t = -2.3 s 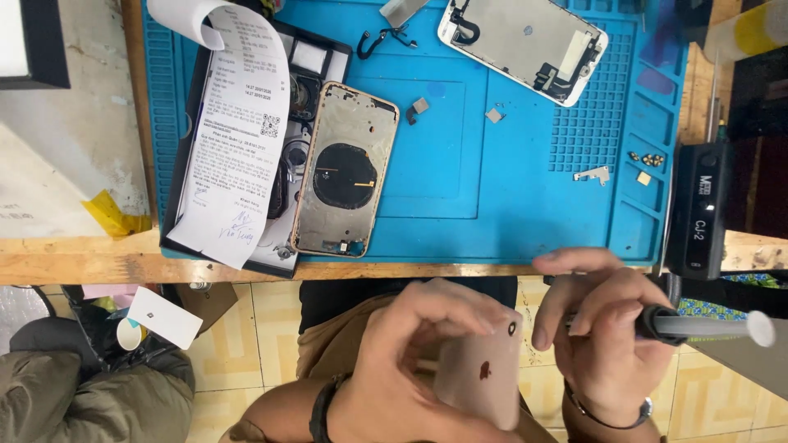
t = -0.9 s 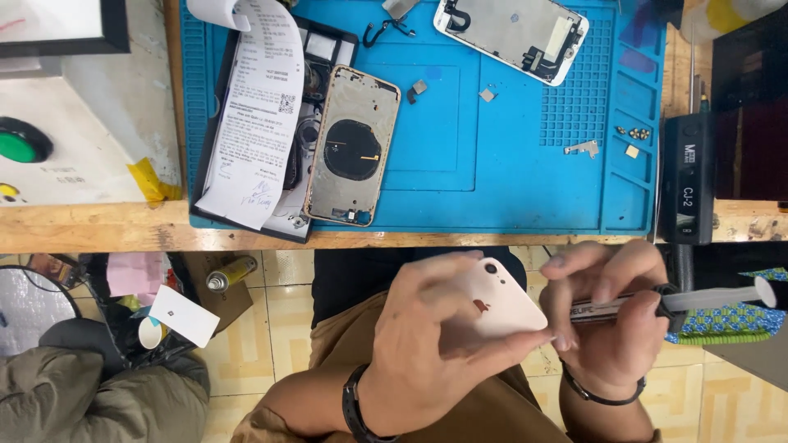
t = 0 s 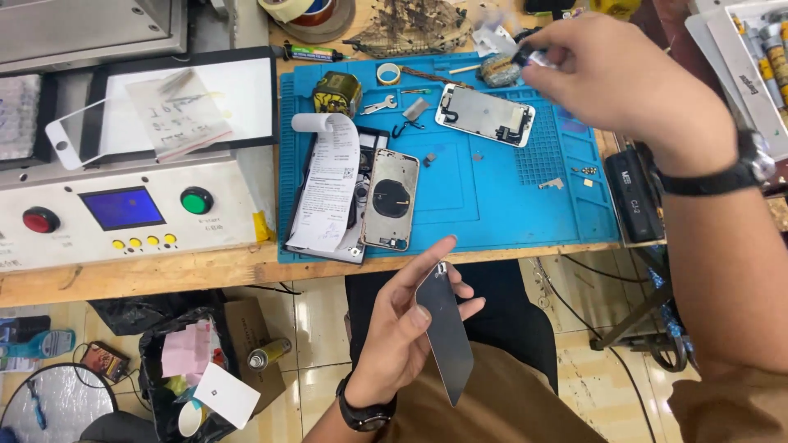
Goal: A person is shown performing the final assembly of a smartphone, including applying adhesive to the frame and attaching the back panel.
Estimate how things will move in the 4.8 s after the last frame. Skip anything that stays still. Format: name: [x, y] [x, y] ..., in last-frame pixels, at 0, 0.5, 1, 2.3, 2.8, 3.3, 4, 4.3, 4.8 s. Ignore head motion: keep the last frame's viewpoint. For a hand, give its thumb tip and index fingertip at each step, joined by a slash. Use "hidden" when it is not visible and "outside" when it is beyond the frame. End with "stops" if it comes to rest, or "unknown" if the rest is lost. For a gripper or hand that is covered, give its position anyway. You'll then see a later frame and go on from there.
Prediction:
pink phone back glass panel with dark inner side: [446, 332] [418, 343] [435, 332] [520, 279] [518, 280] [512, 279] [522, 293] [527, 301] [520, 313]
adhesive syringe: [523, 52] [348, 57] [338, 53] hidden hidden hidden hidden hidden hidden
left hand: [425, 307]/[450, 240] [401, 325]/[413, 257] [424, 319]/[428, 255] [484, 240]/[490, 235] [485, 244]/[484, 227] [475, 255]/[471, 227] [504, 270]/[492, 225] [499, 283]/[499, 267] [460, 290]/[460, 257]
right hand: [525, 68]/[524, 49] [362, 69]/[366, 52] [411, 50]/[400, 34] [519, 315]/[546, 247] [518, 318]/[543, 248] [532, 309]/[531, 262] [540, 335]/[544, 280] [557, 342]/[545, 287] [542, 354]/[534, 275]

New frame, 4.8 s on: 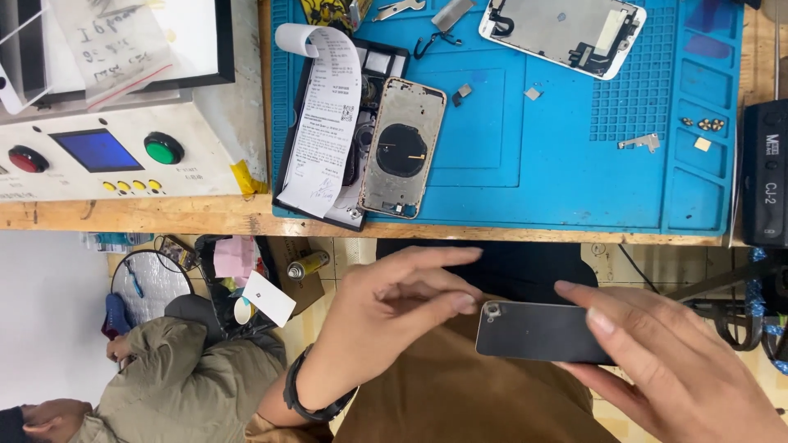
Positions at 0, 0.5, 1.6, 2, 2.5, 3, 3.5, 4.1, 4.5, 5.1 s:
pink phone back glass panel with dark inner side: [548, 333] [545, 335] [522, 323] [498, 340] [511, 362] [517, 384] [556, 364] [606, 351] [608, 343] [663, 327]
rose-gold phone chassis: [403, 148] [403, 148] [403, 148] [403, 148] [403, 148] [403, 148] [399, 139] [366, 124] [314, 138] [519, 176]
left hand: [468, 304]/[476, 258] [468, 312]/[474, 258] [457, 314]/[456, 260] [445, 309]/[456, 296] [474, 336]/[478, 326] [450, 197]/[426, 166] [403, 178]/[379, 106] [389, 163]/[325, 71] [379, 223]/[277, 100] [513, 223]/[572, 169]
right hand: [569, 378]/[578, 302] [561, 372]/[586, 310] [554, 368]/[543, 314] [516, 368]/[547, 326] [524, 396]/[534, 284] [554, 402]/[492, 415] [587, 342]/[521, 346] [681, 363]/[568, 276] [688, 355]/[570, 277] [727, 368]/[647, 270]

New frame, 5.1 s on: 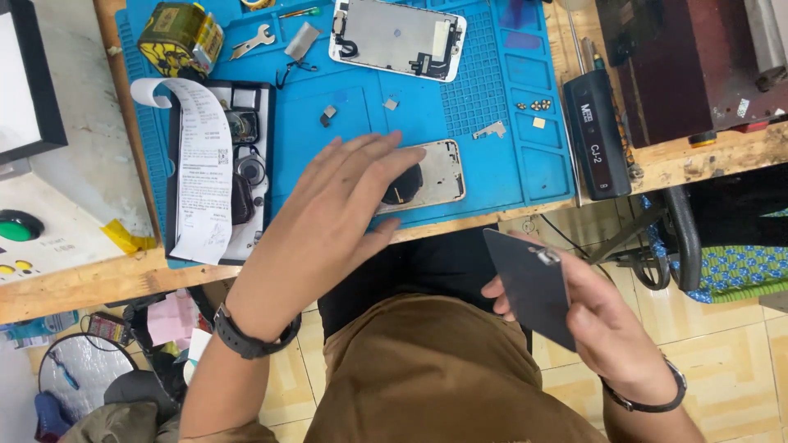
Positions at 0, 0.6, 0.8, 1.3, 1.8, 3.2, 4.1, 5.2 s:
pink phone back glass panel with dark inner side: [532, 288] [433, 282] [434, 277] [427, 219] [388, 174] [372, 174] [369, 176] [354, 185]
left hand: [394, 225]/[419, 168] [408, 314]/[372, 273] [403, 310]/[371, 265] [334, 273]/[300, 252] [334, 233]/[307, 218] [330, 234]/[331, 228] [332, 237]/[326, 224] [325, 251]/[327, 232]
right hand: [573, 310]/[519, 241] [440, 342]/[444, 251] [438, 332]/[448, 244] [435, 266]/[438, 176] [402, 208]/[390, 147] [411, 210]/[387, 169] [415, 217]/[395, 173] [378, 211]/[365, 207]

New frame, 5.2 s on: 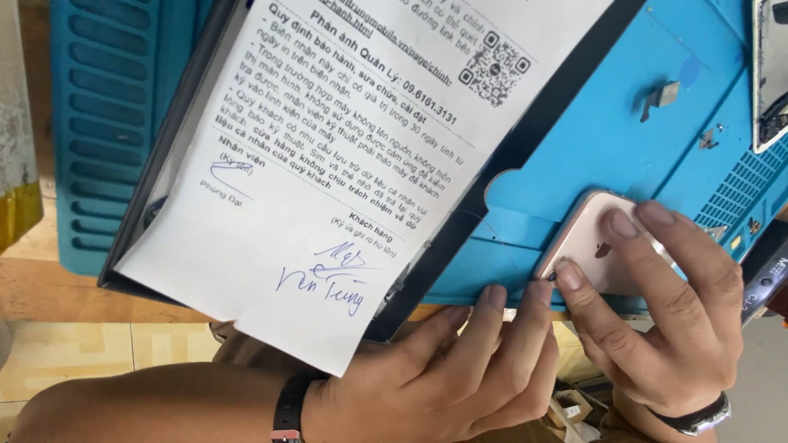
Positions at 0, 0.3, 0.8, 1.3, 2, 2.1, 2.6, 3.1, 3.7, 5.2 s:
pink phone back glass panel with dark inner side: [606, 252] [609, 252] [742, 368] outside outside outside outside outside outside outside
rose-gold phone chassis: [603, 249] [605, 249] [674, 300] outside [748, 424] [744, 423] [690, 402] outside outside [655, 417]
left hand: [546, 373]/[547, 330] [547, 379]/[544, 342] outside/[699, 397] outside outside outside outside outside outside outside
right hand: [568, 278]/[562, 267] [581, 285]/[572, 259] [627, 362]/outside outside outside outside outside outside outside outside

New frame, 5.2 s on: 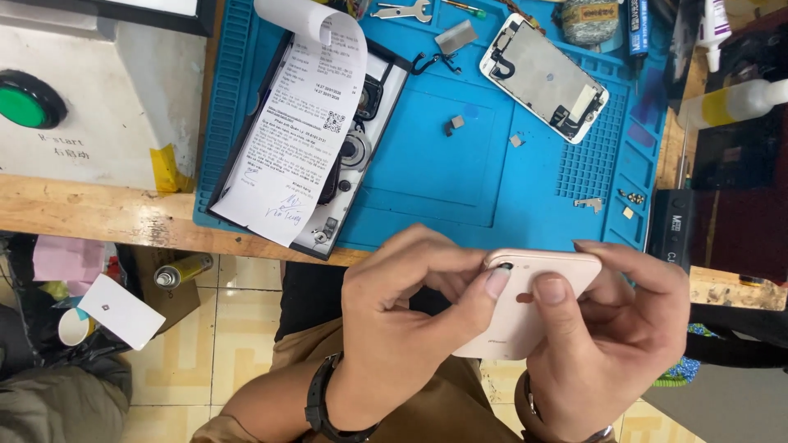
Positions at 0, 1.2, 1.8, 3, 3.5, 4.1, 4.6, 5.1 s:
pink phone back glass panel with dark inner side: [520, 305] [485, 223] [483, 254] [480, 277] [695, 74] [561, 45] stops
rose-gold phone chassis: [520, 300] [473, 220] [462, 249] [459, 277] [463, 301] [487, 324] [504, 280] [475, 218]
left hand: [500, 278]/[489, 262] [461, 235]/[462, 201] [538, 305]/[518, 182] [539, 303]/[522, 206] [512, 303]/[492, 211] [539, 333]/[506, 240] outside/[673, 429] outside/[542, 440]
right hand: [545, 271]/[597, 255] [482, 299]/[562, 216] [486, 334]/[506, 228] [502, 345]/[510, 228] [747, 86]/[719, 42] [605, 234]/[644, 153] [562, 274]/[525, 243] [521, 239]/[521, 218]

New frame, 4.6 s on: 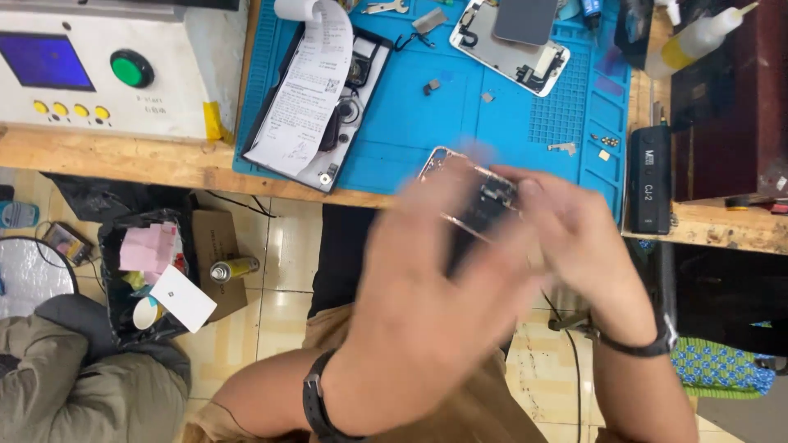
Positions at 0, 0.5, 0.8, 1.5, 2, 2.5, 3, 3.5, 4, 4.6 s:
rose-gold phone chassis: [478, 199] [460, 163] [454, 164] stops
small camera module with flex cable: [432, 86] [432, 86] [432, 86] [432, 86] [432, 86] [432, 86] [433, 90] [415, 128] [411, 125] [410, 122]
left hand: [552, 290]/[531, 193] [472, 305]/[466, 252] [411, 211]/[443, 184] [405, 184]/[404, 182] [414, 168]/[393, 148] [411, 176]/[392, 152] [410, 177]/[390, 151] [404, 162]/[383, 136] [415, 157]/[395, 122] [420, 159]/[401, 123]
right hand: [524, 185]/[496, 169] [484, 156]/[483, 140] [428, 254]/[431, 250] [435, 95]/[447, 75] [416, 85]/[422, 65] [432, 102]/[448, 78] [431, 86]/[431, 77] [421, 124]/[419, 112] [419, 129]/[418, 118] [437, 122]/[428, 110]

